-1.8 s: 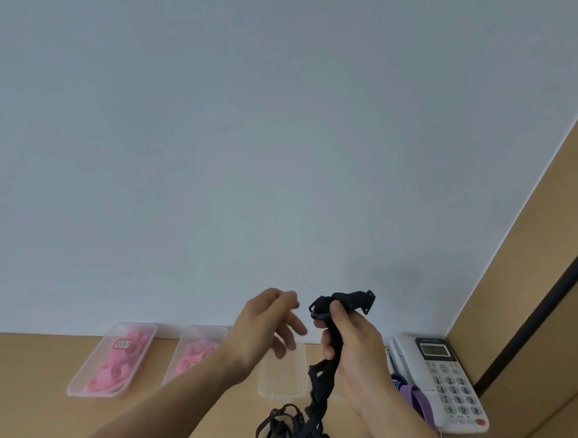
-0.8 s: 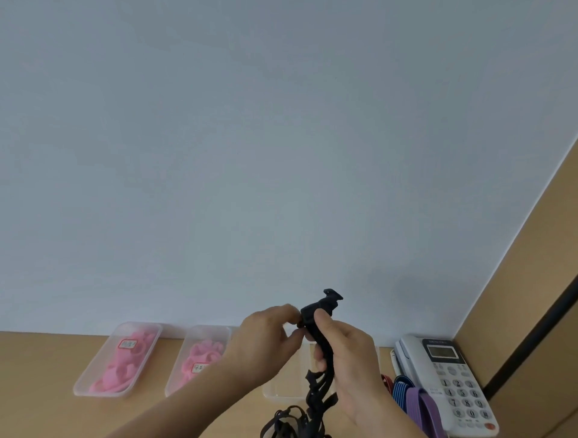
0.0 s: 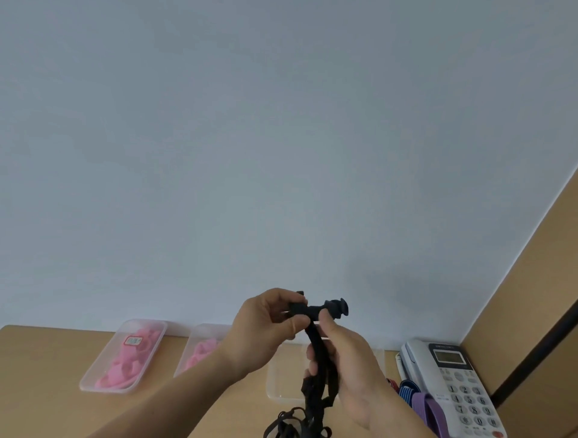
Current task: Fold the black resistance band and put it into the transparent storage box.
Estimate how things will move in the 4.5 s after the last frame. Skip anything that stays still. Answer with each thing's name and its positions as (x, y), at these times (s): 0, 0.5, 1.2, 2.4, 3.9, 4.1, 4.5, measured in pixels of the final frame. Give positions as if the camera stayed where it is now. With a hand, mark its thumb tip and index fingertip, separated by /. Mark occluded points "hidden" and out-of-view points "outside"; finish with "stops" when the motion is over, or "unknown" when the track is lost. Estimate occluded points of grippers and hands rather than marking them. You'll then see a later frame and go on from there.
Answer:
black strap with hooks: (316, 330) (330, 335) (329, 342) (328, 341) (335, 370) (329, 360) (329, 348)
left hand: (304, 320)/(305, 304) (305, 306)/(307, 296) (324, 331)/(316, 323) (313, 331)/(323, 313) (298, 358)/(308, 334) (307, 339)/(308, 341) (313, 337)/(310, 334)
right hand: (318, 313)/(302, 338) (319, 315)/(312, 328) (330, 318)/(306, 351) (329, 311)/(305, 336) (328, 334)/(309, 352) (325, 344)/(311, 352) (330, 335)/(311, 346)

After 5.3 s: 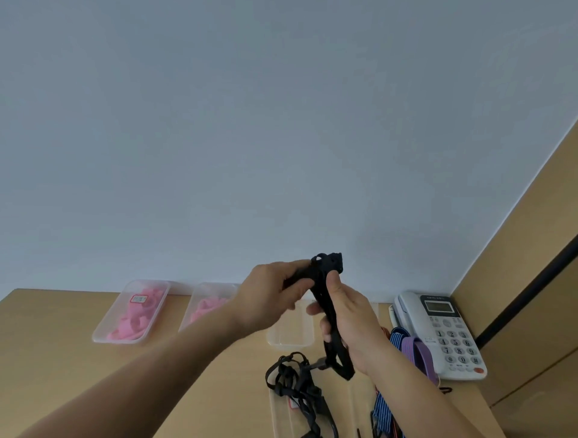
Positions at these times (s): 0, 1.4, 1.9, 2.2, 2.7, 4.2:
black strap with hooks: (322, 284) (315, 290) (328, 281) (323, 280) (311, 292) (260, 276)
left hand: (307, 277)/(316, 268) (284, 295)/(295, 284) (306, 280)/(315, 291) (305, 281)/(310, 269) (297, 305)/(319, 268) (257, 291)/(256, 252)
right hand: (330, 271)/(308, 289) (313, 268)/(293, 302) (322, 282)/(311, 303) (323, 274)/(294, 287) (303, 286)/(280, 310) (279, 268)/(272, 285)

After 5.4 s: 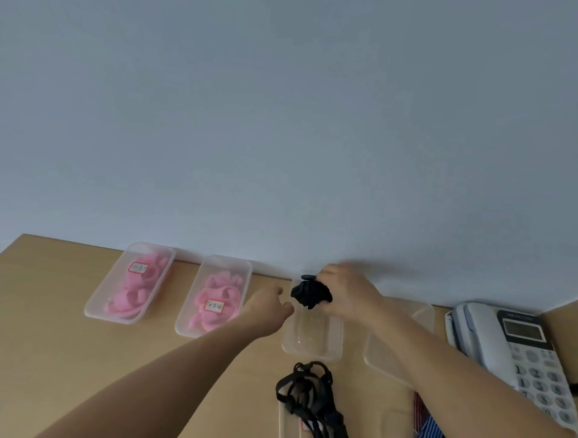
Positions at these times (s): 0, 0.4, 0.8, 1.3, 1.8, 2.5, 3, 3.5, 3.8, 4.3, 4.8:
black strap with hooks: (310, 292) (308, 307) (311, 304) (316, 301) (317, 301) (314, 323) stops
black strap with hooks: (311, 401) (311, 401) (311, 401) (311, 401) (311, 401) (311, 401) (324, 419) (320, 421) (338, 424) (376, 375) (426, 408)
left hand: (289, 303)/(280, 287) (292, 312)/(289, 305) (306, 310)/(309, 281) (312, 314)/(304, 282) (309, 312)/(309, 275) (292, 356)/(302, 316) (298, 408)/(305, 370) (339, 421)/(348, 368) (373, 394)/(365, 386) (310, 278)/(289, 275) (329, 316)/(288, 365)
right hand: (320, 299)/(318, 287) (318, 300)/(309, 291) (318, 307)/(309, 289) (327, 315)/(324, 293) (322, 307)/(322, 288) (324, 367)/(325, 339) outside/(352, 434) (352, 399)/(351, 392) (378, 350)/(374, 365) (360, 384)/(350, 372) (417, 367)/(376, 325)

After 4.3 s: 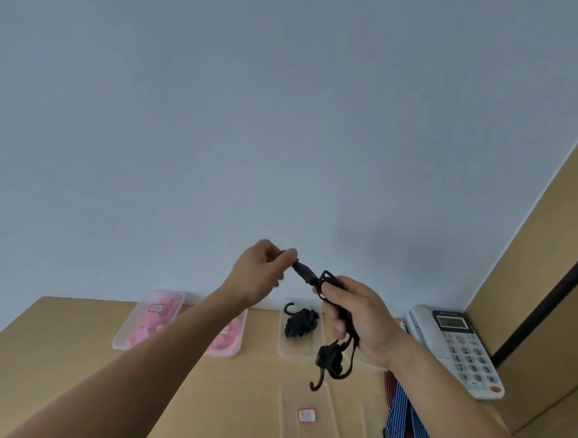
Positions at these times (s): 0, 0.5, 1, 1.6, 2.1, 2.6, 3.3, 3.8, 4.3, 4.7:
black strap with hooks: (336, 312) (355, 304) (341, 309) (345, 302) (338, 299) (333, 312) (328, 310) (324, 310) (331, 295) (332, 291)
left hand: (294, 253)/(283, 261) (302, 244)/(288, 273) (333, 292)/(324, 301) (330, 286)/(318, 258) (330, 286)/(324, 298) (302, 308)/(309, 303) (316, 285)/(310, 290) (288, 285)/(298, 294) (312, 278)/(305, 294) (311, 291)/(304, 295)
right hand: (321, 288)/(319, 298) (341, 269)/(327, 268) (339, 273)/(329, 289) (341, 275)/(326, 292) (342, 273)/(326, 292) (328, 277)/(312, 311) (322, 288)/(307, 311) (325, 279)/(303, 307) (323, 282)/(324, 312) (323, 280)/(317, 314)

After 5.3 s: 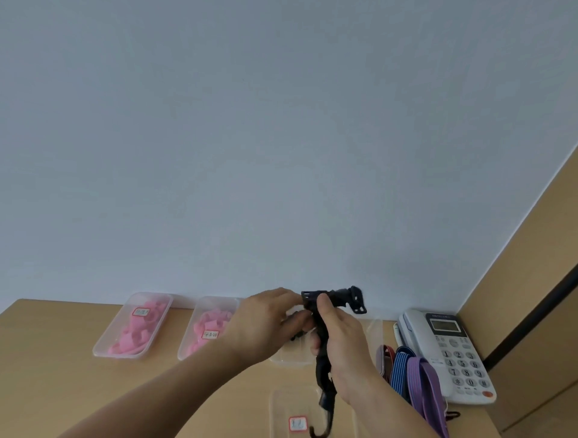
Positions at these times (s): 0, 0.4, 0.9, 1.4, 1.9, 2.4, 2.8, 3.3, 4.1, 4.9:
black strap with hooks: (322, 309) (321, 297) (318, 307) (318, 303) (313, 305) (318, 310) (306, 303) (314, 310) (286, 307) (266, 293)
left hand: (303, 308)/(303, 312) (308, 290)/(306, 320) (299, 302)/(310, 290) (304, 296)/(315, 318) (296, 309)/(303, 297) (309, 312)/(310, 324) (300, 317)/(304, 288) (308, 323)/(308, 280) (291, 292)/(313, 304) (273, 295)/(276, 291)
right hand: (320, 294)/(305, 324) (302, 304)/(294, 315) (318, 286)/(296, 316) (316, 298)/(308, 324) (317, 286)/(295, 313) (306, 303)/(298, 316) (313, 298)/(295, 311) (304, 312)/(318, 317) (304, 293)/(294, 277) (260, 307)/(272, 295)

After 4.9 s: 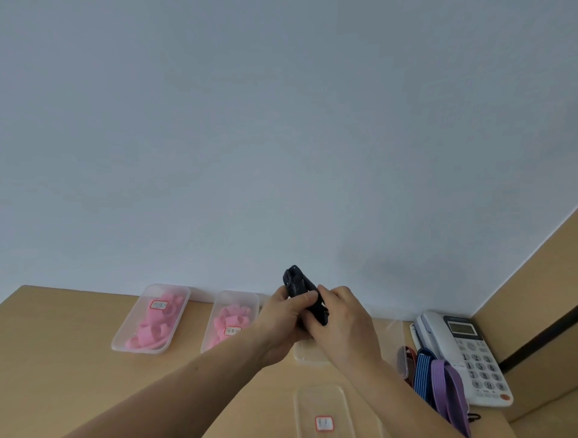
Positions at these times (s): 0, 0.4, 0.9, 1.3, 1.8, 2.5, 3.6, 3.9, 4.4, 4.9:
black strap with hooks: (304, 294) (318, 318) (316, 330) (309, 350) (312, 349) (316, 339) (313, 344) stops
clear plastic lid with label: (324, 419) (324, 419) (324, 419) (324, 419) (324, 419) (324, 419) (324, 434) outside (317, 334) (317, 332)
left hand: (316, 297)/(315, 292) (315, 307)/(331, 323) (309, 330)/(310, 324) (306, 348)/(306, 344) (306, 345)/(303, 341) (307, 337)/(305, 329) (288, 404)/(292, 376) (287, 391)/(285, 384) (292, 312)/(288, 327) (290, 316)/(293, 325)
right hand: (301, 309)/(311, 296) (322, 330)/(322, 322) (327, 328)/(316, 318) (318, 337)/(308, 334) (321, 348)/(321, 342) (327, 332)/(321, 316) (305, 435)/(349, 416) (319, 423)/(343, 418) (320, 314)/(330, 319) (329, 312)/(337, 317)

